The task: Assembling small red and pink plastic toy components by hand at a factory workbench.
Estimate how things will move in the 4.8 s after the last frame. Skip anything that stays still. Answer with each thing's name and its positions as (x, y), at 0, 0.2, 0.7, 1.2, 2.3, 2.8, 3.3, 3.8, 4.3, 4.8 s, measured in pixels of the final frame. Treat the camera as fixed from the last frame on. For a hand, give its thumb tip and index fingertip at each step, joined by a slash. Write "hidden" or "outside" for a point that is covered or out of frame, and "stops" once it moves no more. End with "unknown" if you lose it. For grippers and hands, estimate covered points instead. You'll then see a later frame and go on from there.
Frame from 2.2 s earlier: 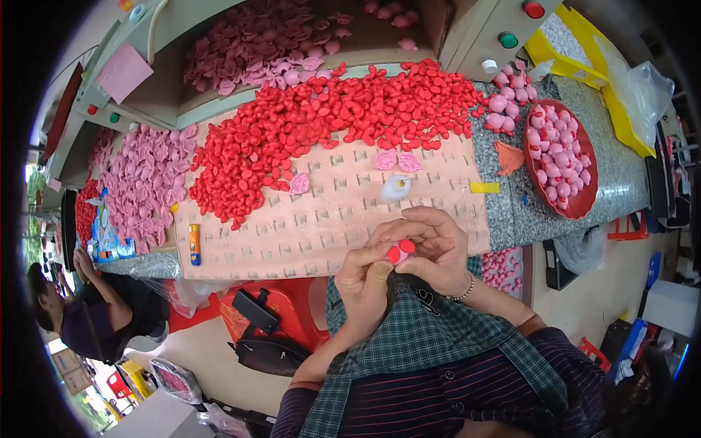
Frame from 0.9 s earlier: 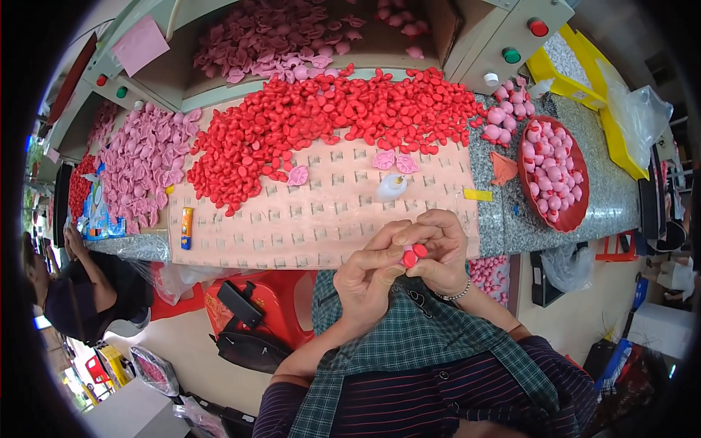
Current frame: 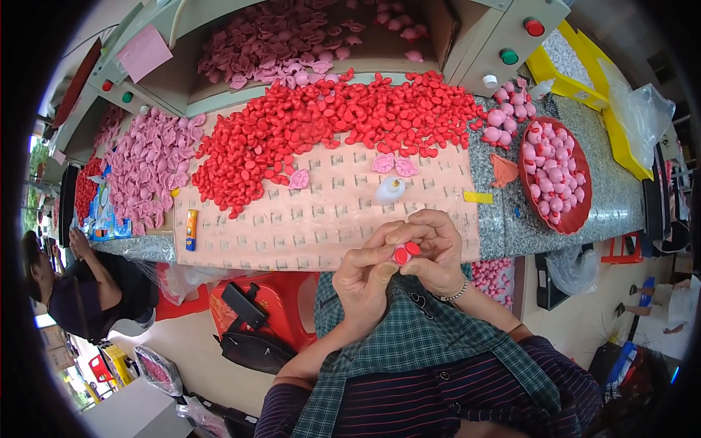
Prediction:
round pink toy figure with red feet: (405, 253) (407, 255) (405, 254) (404, 248) (391, 246) (389, 256) (393, 254) (391, 258) (388, 256) (384, 253)
left hand: (395, 266)/(389, 253) (398, 269)/(387, 254) (397, 268)/(387, 260) (398, 264)/(388, 254) (380, 246)/(386, 231) (392, 265)/(379, 242) (394, 264)/(384, 241) (394, 267)/(382, 248) (393, 266)/(382, 243) (387, 263)/(383, 238)
right hand: (403, 272)/(413, 213) (408, 272)/(414, 217) (408, 274)/(412, 218) (407, 265)/(408, 214) (390, 257)/(403, 218) (395, 262)/(395, 238) (396, 264)/(411, 230) (396, 265)/(406, 237) (394, 263)/(399, 238) (393, 261)/(387, 244)

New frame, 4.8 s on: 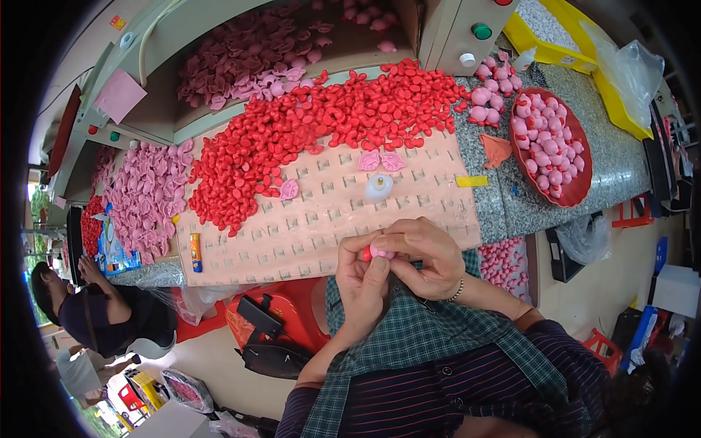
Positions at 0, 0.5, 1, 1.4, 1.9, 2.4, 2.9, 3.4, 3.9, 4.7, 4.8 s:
left hand: (382, 262)/(377, 237) (373, 259)/(374, 239) (368, 255)/(371, 239) (371, 255)/(370, 237) (370, 252)/(380, 229) (360, 243)/(380, 224) (365, 254)/(375, 230) (363, 255)/(374, 229) (372, 260)/(380, 228) (378, 258)/(367, 233) (378, 258)/(368, 233)
right hand: (390, 258)/(381, 243) (386, 260)/(377, 244) (385, 259)/(374, 242) (385, 259)/(373, 241) (385, 250)/(395, 218) (385, 251)/(384, 222) (381, 256)/(375, 239) (379, 254)/(373, 233) (380, 254)/(381, 234) (382, 257)/(379, 240) (382, 257)/(379, 240)

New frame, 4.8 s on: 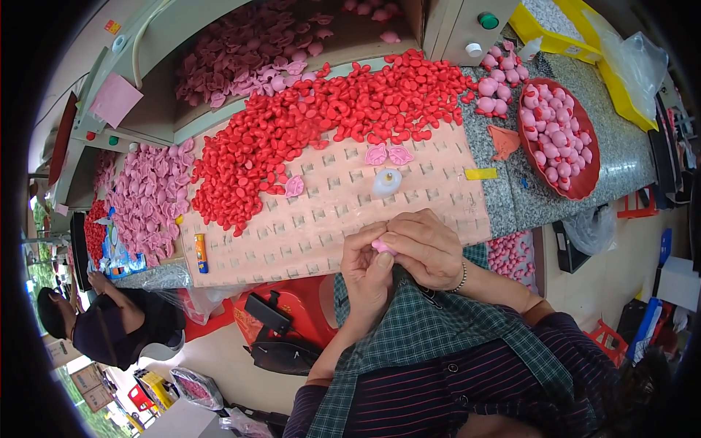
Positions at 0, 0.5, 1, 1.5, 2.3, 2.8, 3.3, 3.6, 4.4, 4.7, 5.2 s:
round pink toy figure with red feet: (382, 245) (387, 242) (390, 241) (387, 241) (390, 245) (393, 241) (518, 162) (575, 148) hidden hidden hidden
pink plastic half shell: (376, 153) (376, 153) (376, 153) (376, 153) (376, 153) (376, 153) (376, 153) (376, 153) (354, 165) (393, 240) (400, 232)
left hand: (388, 255)/(376, 230) (389, 254)/(376, 227) (379, 250)/(375, 232) (367, 247)/(370, 232) (374, 250)/(371, 235) (376, 248)/(373, 233) (347, 227)/(346, 218) (354, 218)/(353, 208) (346, 171)/(345, 169) (376, 240)/(376, 231) (281, 201)/(275, 189)
right hand: (391, 254)/(389, 237) (390, 247)/(389, 229) (392, 249)/(390, 230) (384, 254)/(382, 233) (386, 253)/(387, 231) (389, 252)/(387, 229) (513, 167)/(523, 156) (564, 139)/(567, 134) (423, 214)/(418, 208) (404, 245)/(391, 221) (408, 235)/(397, 224)

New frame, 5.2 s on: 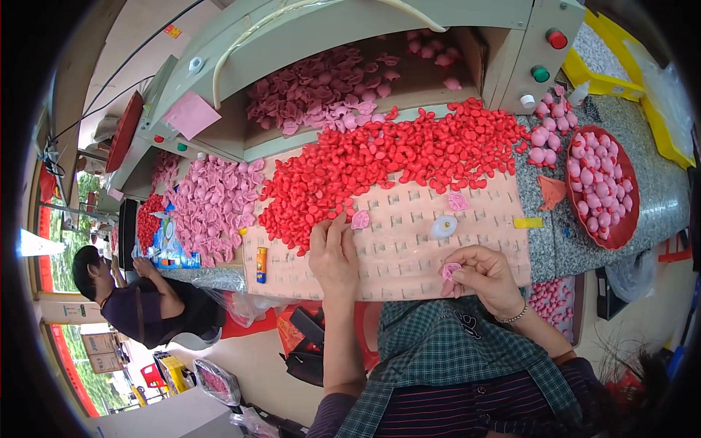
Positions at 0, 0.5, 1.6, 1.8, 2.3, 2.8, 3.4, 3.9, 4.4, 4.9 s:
red plastic toy feet piece: hidden (369, 243) (429, 282) (430, 280) (427, 277) (434, 271) (441, 276) (439, 280) (437, 279) (434, 273)
left hand: (346, 229)/(342, 218) (367, 246)/(364, 239) (426, 271)/(430, 263) (426, 269)/(430, 262) (423, 262)/(427, 256) (440, 281)/(434, 267) (440, 282)/(436, 272) (433, 283)/(433, 266) (440, 289)/(435, 266) (438, 282)/(435, 262)
right hand: (457, 273)/(448, 263) (449, 270)/(442, 261) (441, 278)/(432, 267) (438, 275)/(431, 265) (440, 283)/(438, 265) (450, 271)/(440, 260) (453, 278)/(445, 264) (446, 289)/(448, 273) stops

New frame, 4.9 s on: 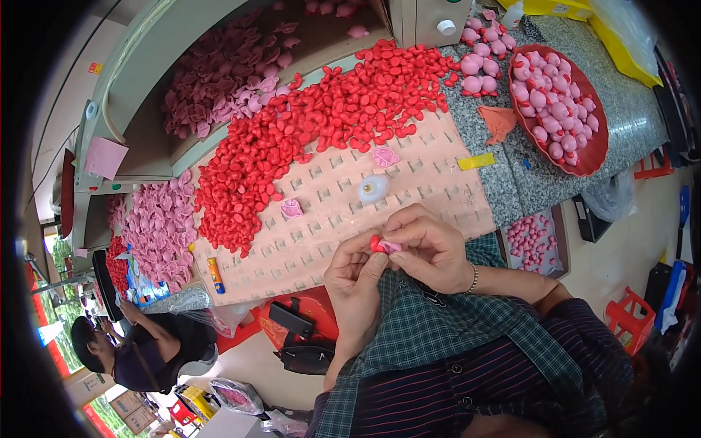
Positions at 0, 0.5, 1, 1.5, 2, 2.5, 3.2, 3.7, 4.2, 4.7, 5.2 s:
pink plastic half shell: (390, 247) (391, 246) (397, 240) (398, 232) (394, 224) (385, 231) (382, 230) (385, 225) (414, 196) (414, 188) (408, 197)
red plastic toy feet piece: (376, 244) (378, 240) (384, 245) (387, 240) (385, 233) (374, 240) (379, 247) (387, 238) (414, 209) (413, 202) (410, 209)
white glue bottle with yellow nozzle: (372, 189) (372, 189) (372, 189) (372, 189) (372, 189) (372, 189) (372, 189) (372, 189) (372, 189) (356, 209) (345, 226)
left hand: (384, 254)/(375, 232) (383, 249)/(376, 229) (395, 256)/(375, 230) (391, 249)/(374, 236) (395, 246)/(381, 232) (388, 249)/(369, 227) (385, 251)/(370, 240) (382, 242)/(372, 231) (368, 211)/(343, 192) (368, 215)/(347, 189) (339, 232)/(343, 211)
right hand: (397, 255)/(389, 239) (398, 252)/(392, 238) (400, 254)/(389, 227) (405, 238)/(390, 233) (402, 228)/(390, 225) (390, 241)/(382, 230) (390, 238)/(378, 218) (399, 227)/(377, 211) (433, 197)/(406, 180) (435, 191)/(411, 171) (431, 197)/(401, 178)

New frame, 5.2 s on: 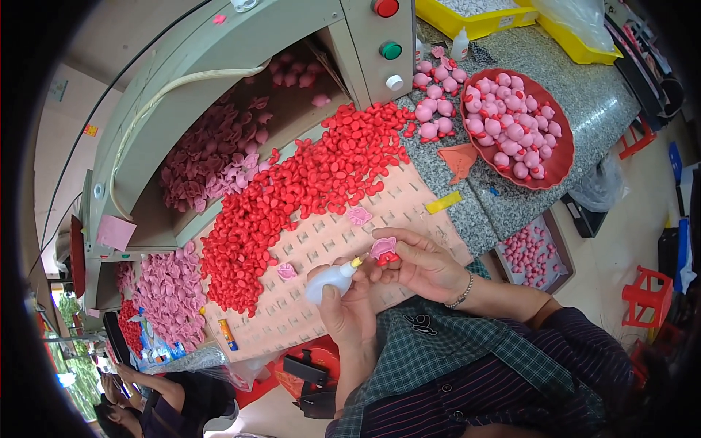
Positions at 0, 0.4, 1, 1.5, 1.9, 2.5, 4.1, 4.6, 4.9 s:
white glue bottle with yellow nozzle: (331, 281) (330, 295) (333, 298) (333, 297) (333, 295) (330, 295) stops
left hand: (327, 287)/(329, 268) (327, 294)/(323, 280) (332, 292)/(323, 285) unknown
right hand: (403, 244)/(375, 232) (396, 246)/(368, 240) (393, 252)/(365, 245) unknown

